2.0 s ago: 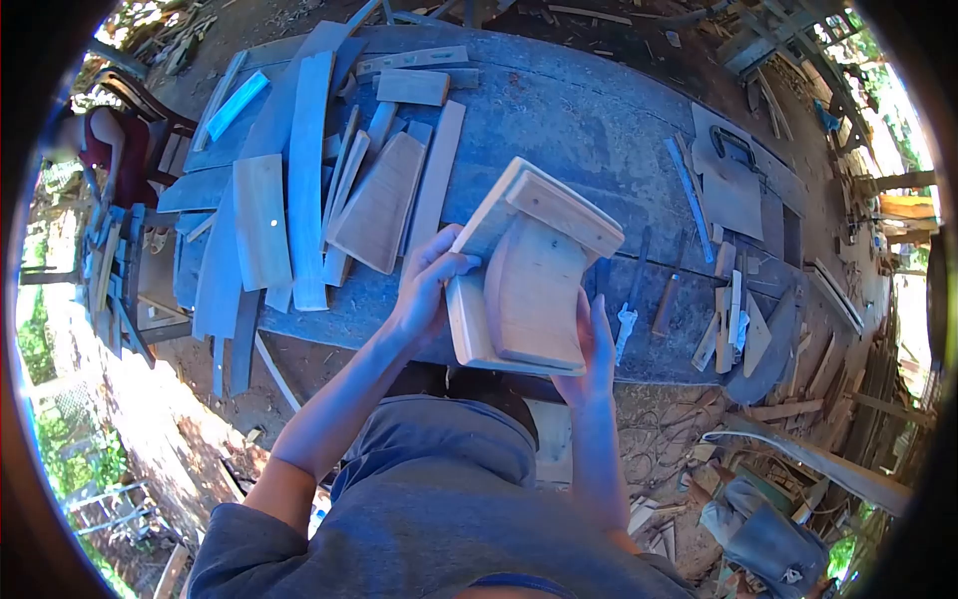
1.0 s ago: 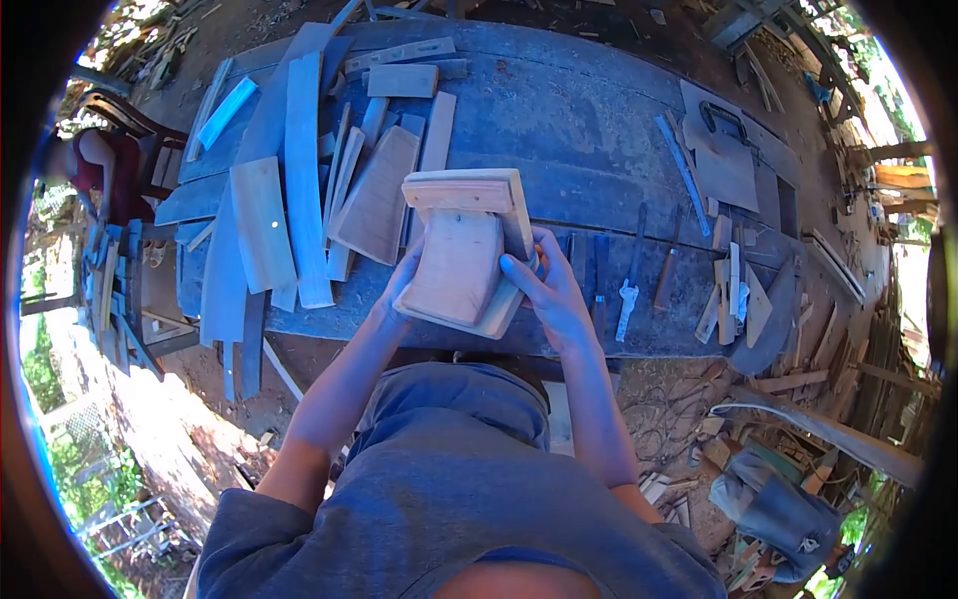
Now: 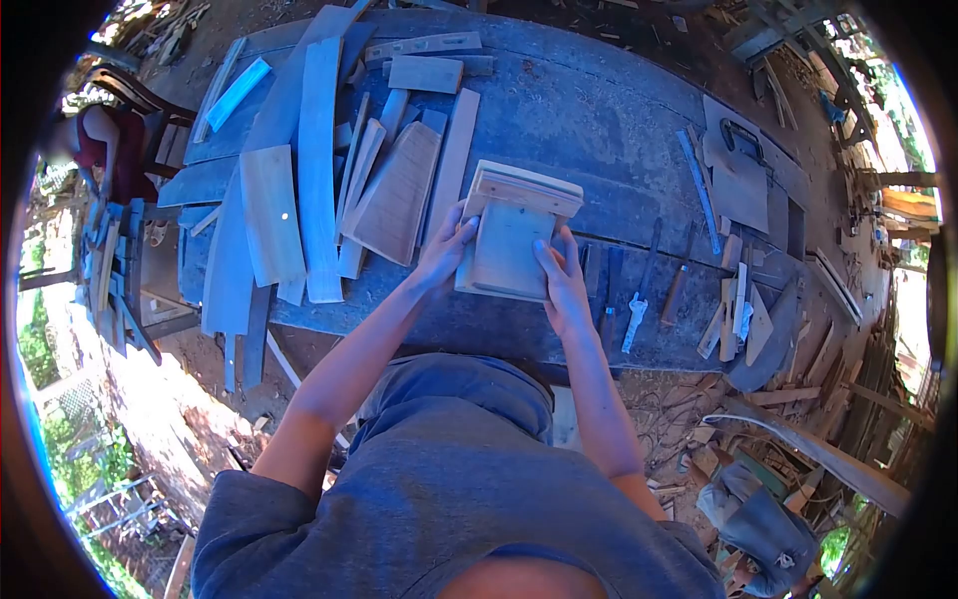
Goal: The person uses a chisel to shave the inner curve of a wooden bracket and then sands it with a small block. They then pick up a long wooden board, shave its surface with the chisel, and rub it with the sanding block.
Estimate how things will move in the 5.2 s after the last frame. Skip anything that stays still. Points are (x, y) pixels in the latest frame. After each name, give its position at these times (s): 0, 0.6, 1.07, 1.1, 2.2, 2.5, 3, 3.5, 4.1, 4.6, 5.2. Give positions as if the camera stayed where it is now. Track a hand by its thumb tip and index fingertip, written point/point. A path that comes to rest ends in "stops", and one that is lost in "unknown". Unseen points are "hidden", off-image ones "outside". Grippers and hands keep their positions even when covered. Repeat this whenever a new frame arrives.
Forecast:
curved wooden bracket: (515, 232) (514, 230) (496, 246) (496, 247) (327, 244) (220, 202) (193, 182) (208, 172) stops
left hand: (475, 219)/(482, 201) (469, 239)/(477, 206) (467, 270)/(470, 231) (467, 271)/(469, 230) (310, 276)/(304, 255) (213, 230)/(212, 215) (200, 182)/(206, 192) (222, 184)/(221, 188) (276, 240)/(247, 220) (319, 272)/(276, 249) (271, 256)/(275, 256)
right hand: (542, 241)/(562, 230) (567, 250)/(554, 230) (548, 255)/(561, 239) (546, 255)/(559, 240) (548, 302)/(544, 293) (499, 287)/(494, 276) (504, 321)/(504, 310) (467, 313)/(467, 301) (464, 299)/(463, 291) (500, 320)/(496, 309) (510, 317)/(500, 314)

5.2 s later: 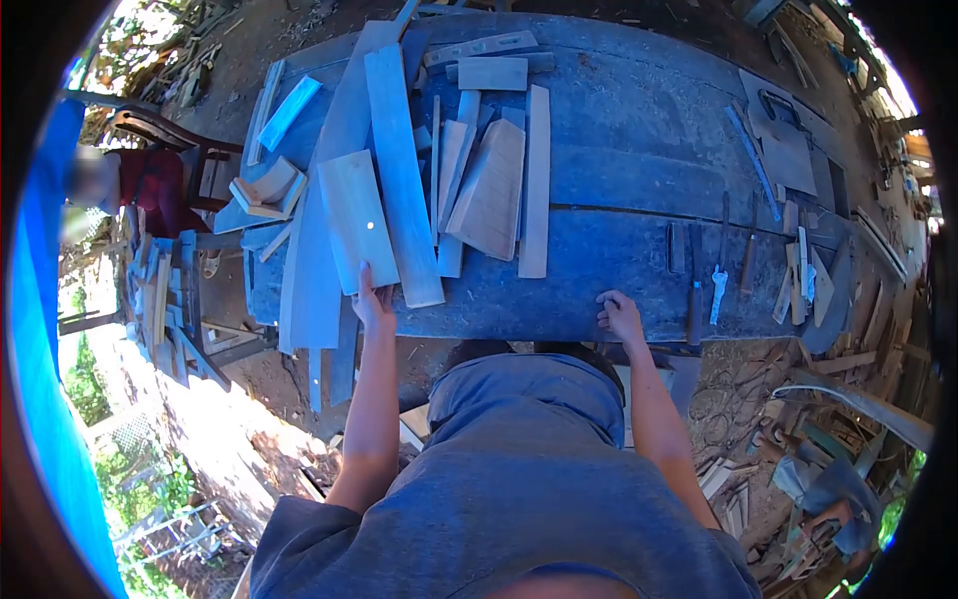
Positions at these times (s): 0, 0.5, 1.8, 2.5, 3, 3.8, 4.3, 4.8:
short thick rectangular plank: (358, 222) (326, 173) (364, 171) stops
long wide wooden board: (326, 156) (326, 156) (319, 193) (507, 149) (633, 180) (644, 180) stops
small dark sanding block: (677, 247) (677, 247) (677, 247) (677, 247) (677, 247) (677, 247) (677, 247) (655, 253)
left hand: (362, 263)/(361, 265) (312, 210)/(314, 212) (300, 278)/(293, 281) (417, 249)/(415, 251) (582, 216)/(585, 218) (572, 226)/(542, 191) (566, 269)/(564, 240) (607, 291)/(604, 241)
right hand: (607, 301)/(597, 300) (611, 302)/(600, 301) (613, 302)/(601, 300) (613, 300)/(605, 300) (628, 320)/(622, 314) (686, 304)/(686, 296) (668, 263)/(690, 240) (662, 275)/(669, 252)

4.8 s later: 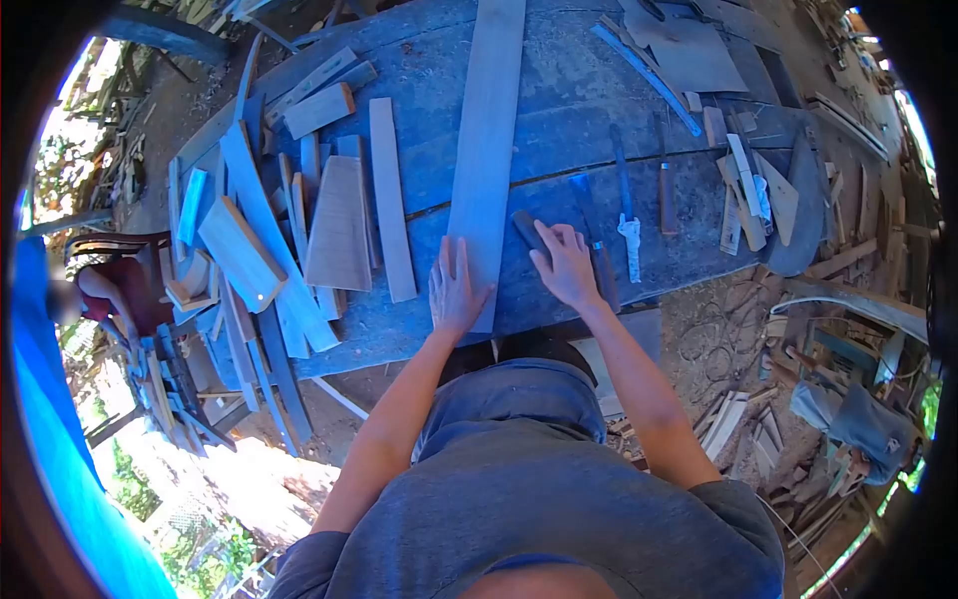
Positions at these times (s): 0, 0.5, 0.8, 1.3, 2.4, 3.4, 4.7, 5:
long wide wooden board: (485, 157) (483, 158) (469, 180) (469, 178) (461, 164) (423, 109) (421, 114) (413, 116)
wide chisel with wooden handle: (596, 243) (596, 243) (596, 243) (596, 243) (502, 224) (476, 165) (432, 44) (439, 88)
small dark sanding block: (527, 229) (538, 249) (538, 249) (540, 235) (555, 210) stops
left hand: (488, 285)/(461, 238) (507, 314)/(487, 271) (511, 315)/(509, 281) (509, 332)/(527, 305) (493, 286)/(486, 237) (474, 209)/(445, 155) (467, 202)/(452, 161) (461, 188)/(456, 162)
right hand: (541, 252)/(544, 222) (595, 275)/(615, 249) (593, 274)/(613, 248) (542, 254)/(547, 221) (511, 260)/(520, 220) (477, 193)/(494, 161) (429, 54)/(445, 39) (439, 104)/(452, 79)

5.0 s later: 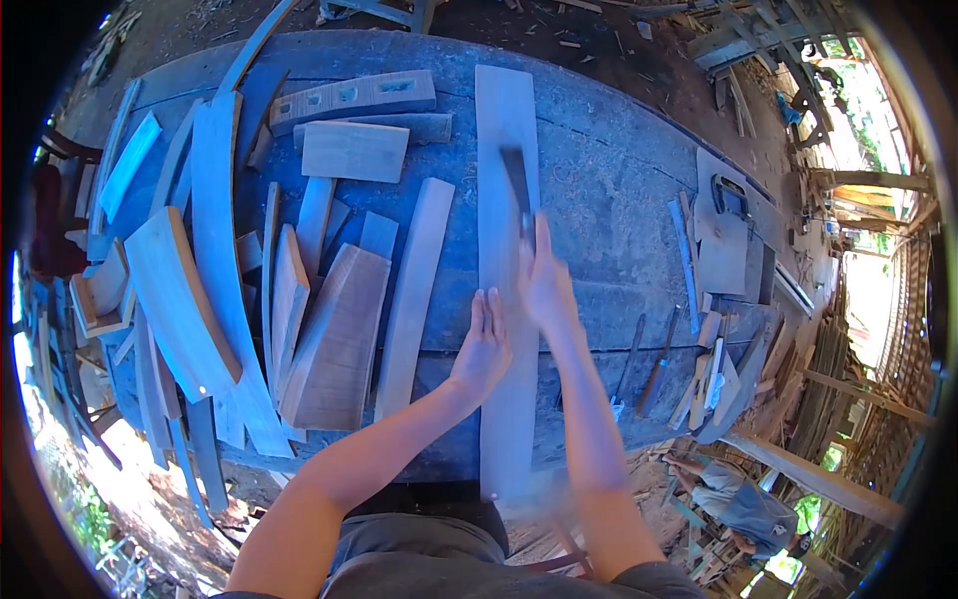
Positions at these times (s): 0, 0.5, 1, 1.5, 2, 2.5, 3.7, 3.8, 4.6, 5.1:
long wide wooden board: (503, 262) (503, 263) (502, 262) (506, 313) (509, 308) (510, 313) (508, 307) (508, 307) (508, 307) (515, 251)
wide chisel with wooden handle: (525, 217) (511, 264) (511, 259) (500, 180) (510, 449) (509, 414) (508, 371) (526, 380) (526, 377) (530, 357)
left hand: (493, 341)/(497, 308) (494, 359)/(497, 303) (492, 364)/(496, 303) (499, 432)/(504, 400) (490, 478)/(498, 449) (484, 475)/(490, 448) (483, 463)/(492, 450) (493, 446)/(498, 429) (563, 415)/(530, 399) (530, 329)/(516, 280)
right hand: (523, 245)/(544, 214) (510, 292)/(529, 257) (510, 291)/(531, 255) (500, 203)/(518, 181) (509, 471)/(529, 440) (505, 438)/(525, 406) (513, 395)/(511, 378) (543, 395)/(505, 392) (551, 417)/(531, 419) (550, 390)/(525, 373)

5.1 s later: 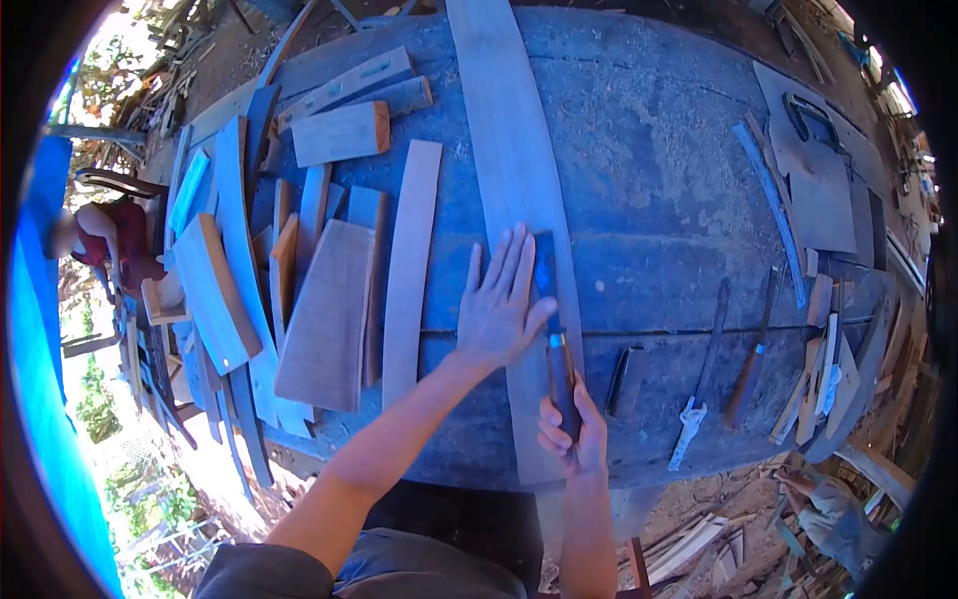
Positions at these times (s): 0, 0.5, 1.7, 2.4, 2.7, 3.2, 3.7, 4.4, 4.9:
long wide wooden board: (519, 202) (523, 255) (495, 237) (506, 241) (503, 240) hidden hidden (495, 234) (504, 231)
wide chisel with wooden handle: (555, 338) (568, 446) (507, 227) (515, 241) (474, 100) (475, 80) (473, 79) (466, 125) (453, 99)
left hand: (553, 300)/(527, 239) (540, 434)/(524, 365) (529, 389)/(527, 344) stops
right hand: (585, 384)/(557, 360) (577, 483)/(561, 458) (537, 266)/(526, 241) (543, 268)/(529, 243) (495, 115)/(486, 107) (495, 99)/(487, 91) (494, 97)/(487, 87) (492, 143)/(483, 127) (476, 115)/(466, 103)

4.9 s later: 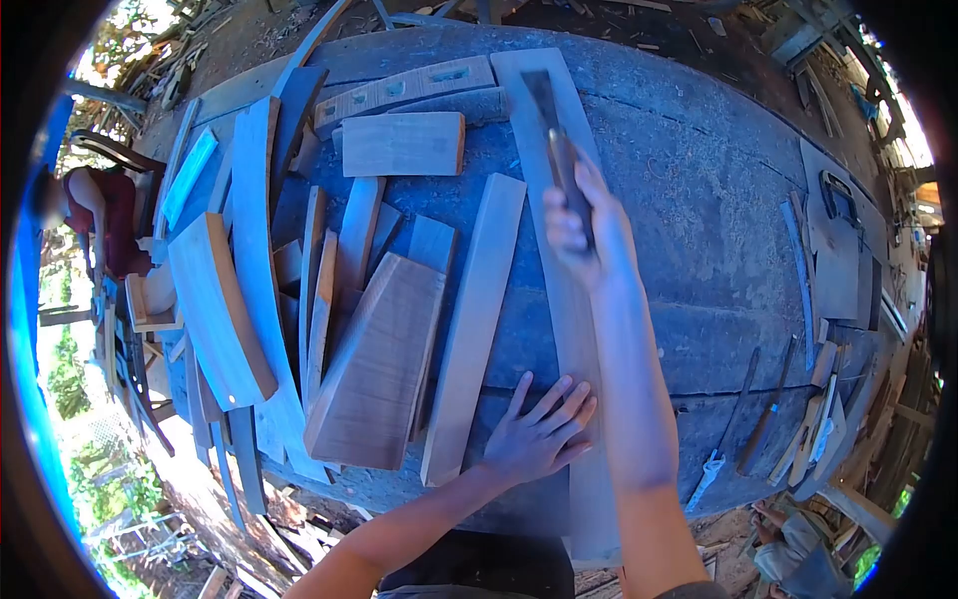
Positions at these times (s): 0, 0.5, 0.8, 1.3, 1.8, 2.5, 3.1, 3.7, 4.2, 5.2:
long wide wooden board: (569, 285) (564, 294) (572, 310) (565, 297) (564, 300) (578, 278) (576, 312) (574, 307) (575, 325) (585, 330)
wide chisel with wooden handle: (555, 138) (533, 120) (545, 166) (532, 121) (525, 115) (570, 257) (616, 328) (621, 407) (594, 326) (707, 281)
left hand: (587, 447)/(591, 404) (585, 445)/(590, 404) (588, 445)/(593, 401) (585, 444)/(588, 409) (585, 446)/(590, 404) (584, 445)/(589, 404) (585, 445)/(591, 407) (587, 447)/(592, 409) (580, 445)/(581, 422) (583, 444)/(602, 417)
right hand: (583, 164)/(564, 144) (559, 140)/(545, 124) (574, 192)/(557, 168) (557, 144)/(540, 127) (548, 134)/(538, 119) (599, 300)/(583, 268) (641, 365)/(631, 333) (644, 444)/(628, 411) (621, 369)/(604, 335) (700, 324)/(692, 298)

